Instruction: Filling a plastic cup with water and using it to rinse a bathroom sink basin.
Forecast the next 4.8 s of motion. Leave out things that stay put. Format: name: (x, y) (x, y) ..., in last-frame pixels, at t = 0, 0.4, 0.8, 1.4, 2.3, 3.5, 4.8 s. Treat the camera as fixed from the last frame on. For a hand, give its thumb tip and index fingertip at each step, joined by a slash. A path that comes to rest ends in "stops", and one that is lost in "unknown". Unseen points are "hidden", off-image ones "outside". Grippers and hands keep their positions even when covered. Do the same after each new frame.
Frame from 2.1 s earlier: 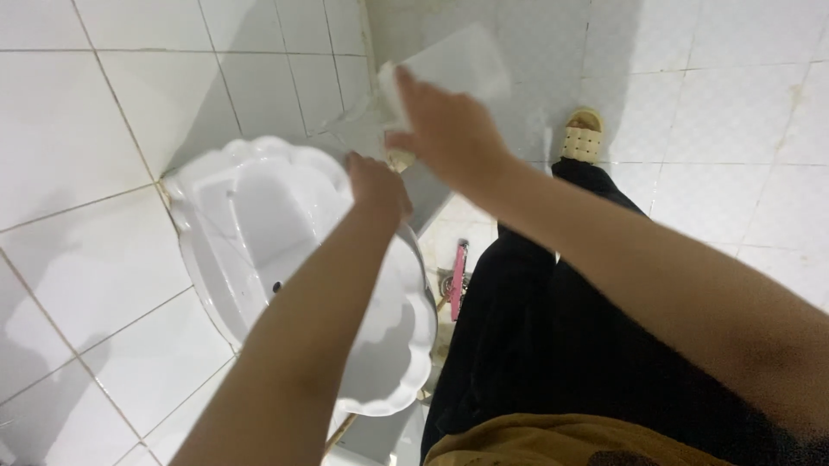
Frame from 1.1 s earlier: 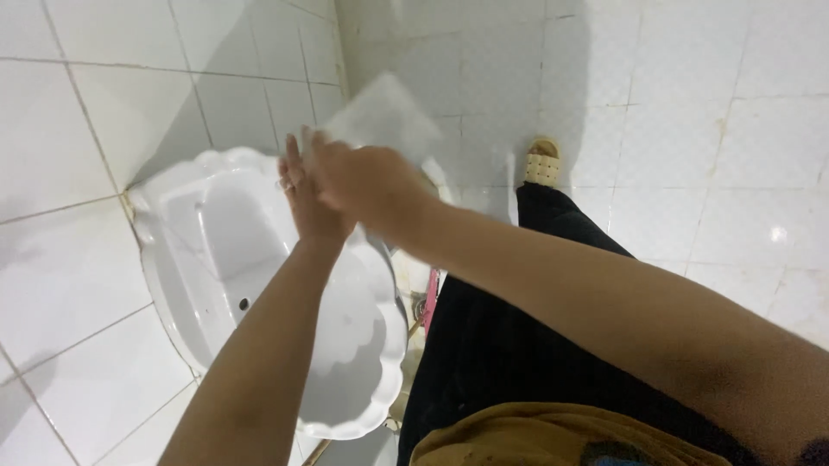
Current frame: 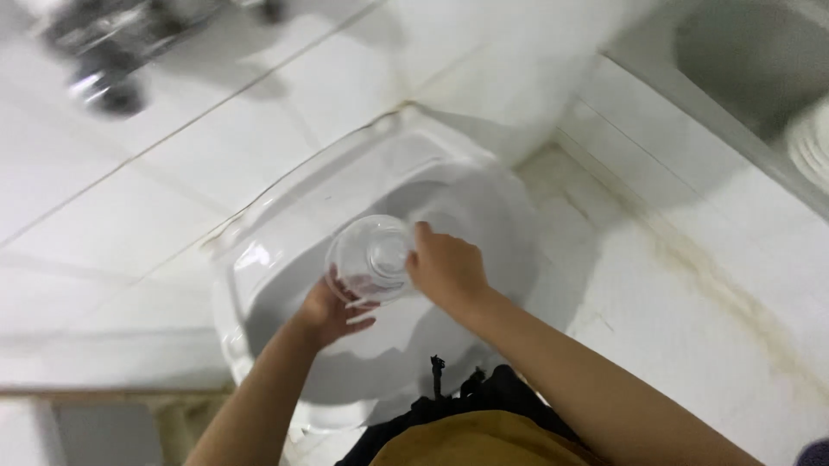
clear plastic cup: (373, 258) (360, 253) (371, 254) (372, 260) (379, 220) stops
left hand: (340, 264)/(367, 278) (327, 267)/(325, 269) (338, 268)/(332, 250) (341, 266)/(327, 247) (324, 149)/(322, 157) (358, 288)/(368, 295) (340, 349)/(258, 366)
right hand: (411, 253)/(425, 241) (371, 241)/(386, 235) (383, 253)/(400, 233) (383, 269)/(401, 242) (292, 170)/(280, 178) (398, 258)/(402, 266) (503, 259)/(546, 207)

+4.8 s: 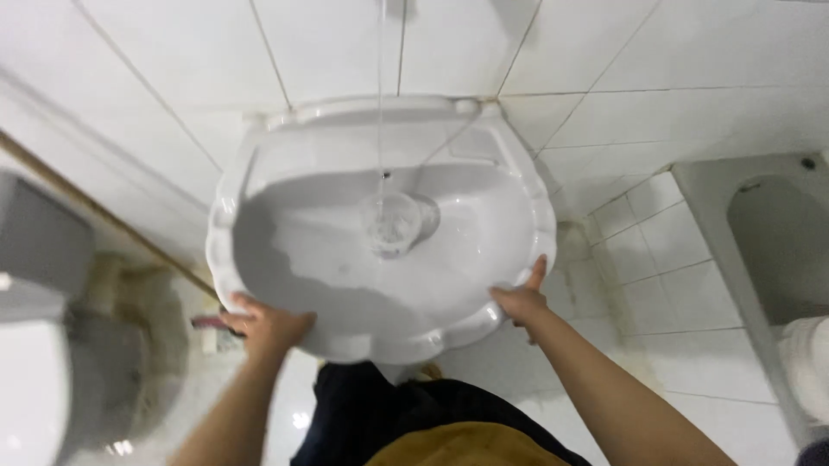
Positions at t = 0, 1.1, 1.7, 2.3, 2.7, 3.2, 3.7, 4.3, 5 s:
left hand: (309, 313)/(224, 298) (320, 315)/(235, 297) (324, 309)/(240, 293) (321, 301)/(237, 283) (323, 297)/(238, 280) (324, 293)/(260, 268) outside unknown
right hand: (494, 290)/(547, 260) (496, 292)/(553, 261) (494, 278)/(552, 243) (493, 275)/(548, 244) (495, 271)/(549, 238) (500, 264)/(557, 233) (413, 187)/(437, 197) outside unknown

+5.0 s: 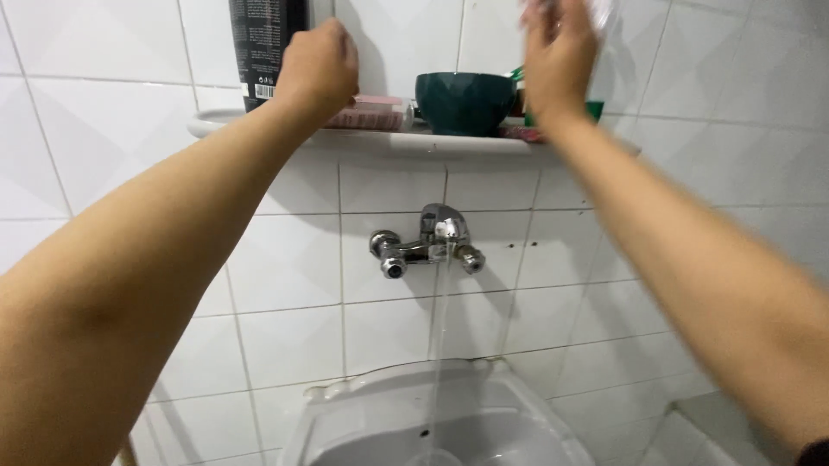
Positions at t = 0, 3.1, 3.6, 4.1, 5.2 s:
black shampoo bottle: (269, 52) hidden (292, 100) (283, 88) (299, 82)
pink spray bottle: (369, 114) (352, 90) (333, 112) (324, 97) (340, 81)
clear bottle of green liquid: (576, 71) (562, 93) stops
right hand: (525, 11)/(520, 13) (345, 79)/(339, 90) (326, 100)/(354, 94) (311, 136)/(357, 72) (433, 61)/(475, 36)

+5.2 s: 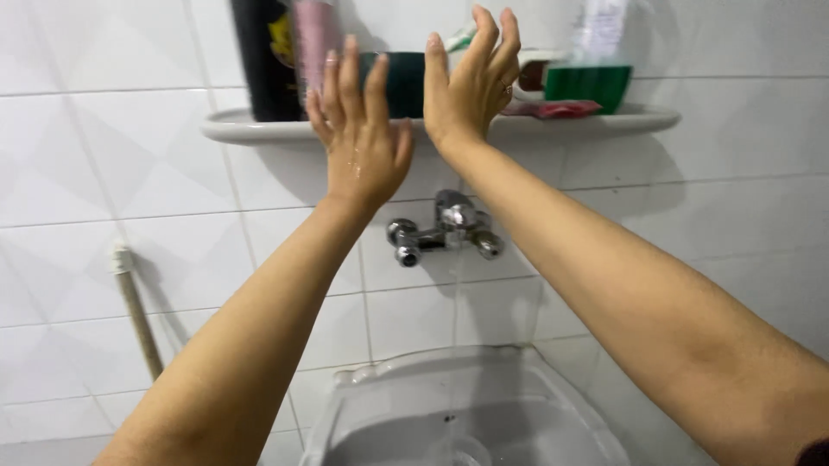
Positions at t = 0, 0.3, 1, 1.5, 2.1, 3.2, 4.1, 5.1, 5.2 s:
clear bottle of green liquid: (592, 62) (592, 62) (598, 89) (581, 92) hidden hidden hidden hidden hidden
left hand: (403, 127)/(374, 58) (497, 133)/(480, 66) (528, 124)/(505, 94) (549, 168)/(538, 122) (452, 333)/(463, 345) outside outside outside outside
right hand: (433, 45)/(481, 11) (517, 75)/(530, 48) (595, 60)/(649, 38) (596, 104)/(652, 76) (486, 321)/(479, 352) outside outside outside outside

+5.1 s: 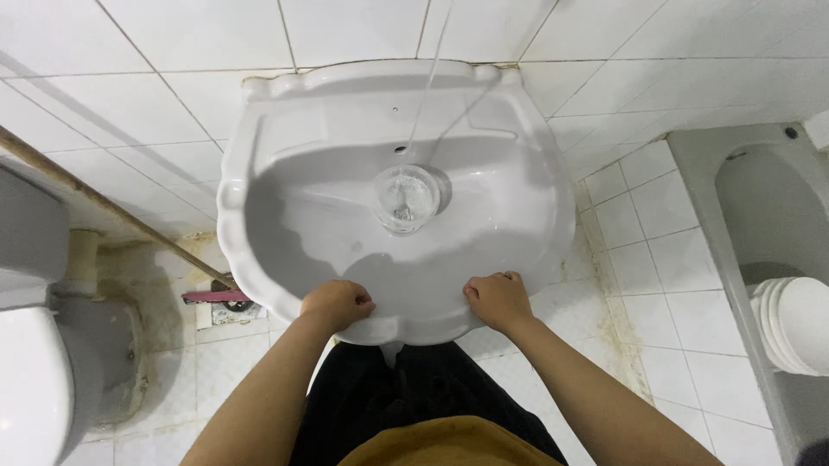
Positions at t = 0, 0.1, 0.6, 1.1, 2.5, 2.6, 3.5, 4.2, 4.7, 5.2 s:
clear plastic cup: (407, 199) (407, 199) (413, 211) (410, 202) (557, 243) (583, 205) (634, 122) outside outside outside
left hand: (371, 308)/(365, 307) (371, 309)/(366, 307) (364, 314)/(362, 316) (361, 301)/(361, 297) (594, 316)/(512, 192) (612, 291)/(514, 157) (590, 211)/(514, 133) outside outside outside
right hand: (472, 290)/(469, 298) (472, 291)/(469, 300) (442, 247)/(444, 193) (420, 240)/(435, 226) (590, 283)/(621, 247) (611, 187)/(656, 150) (648, 82)/(685, 66) outside outside outside

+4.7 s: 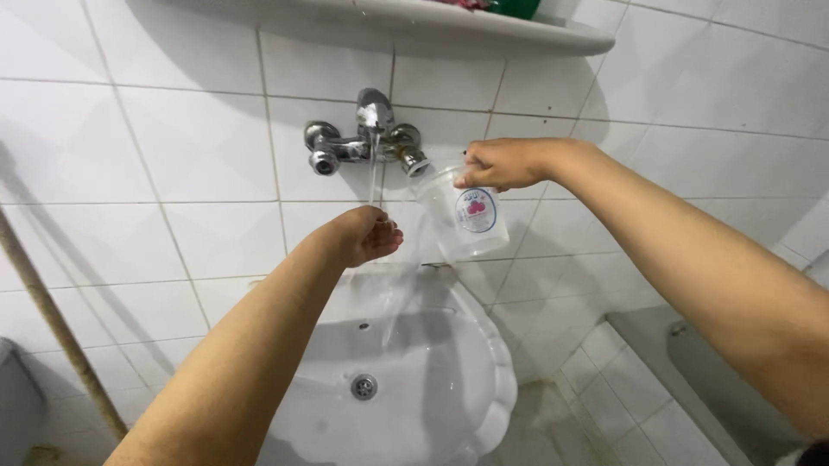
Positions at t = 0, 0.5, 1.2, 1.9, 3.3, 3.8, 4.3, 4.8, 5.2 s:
clear plastic cup: (464, 212) (472, 128) (490, 189) (390, 205) (421, 383) (508, 464) (430, 465) outside (354, 416)
left hand: (381, 215)/(393, 224) (387, 193)/(403, 206) (399, 222)/(402, 234) (342, 221)/(350, 234) outside/(259, 458) outside outside outside outside
right hand: (455, 184)/(480, 185) (460, 122)/(476, 100) (487, 176)/(503, 163) (399, 177)/(424, 183) (422, 375)/(436, 362) (487, 456)/(506, 429) outside/(406, 426) outside/(445, 460) (341, 414)/(334, 387)

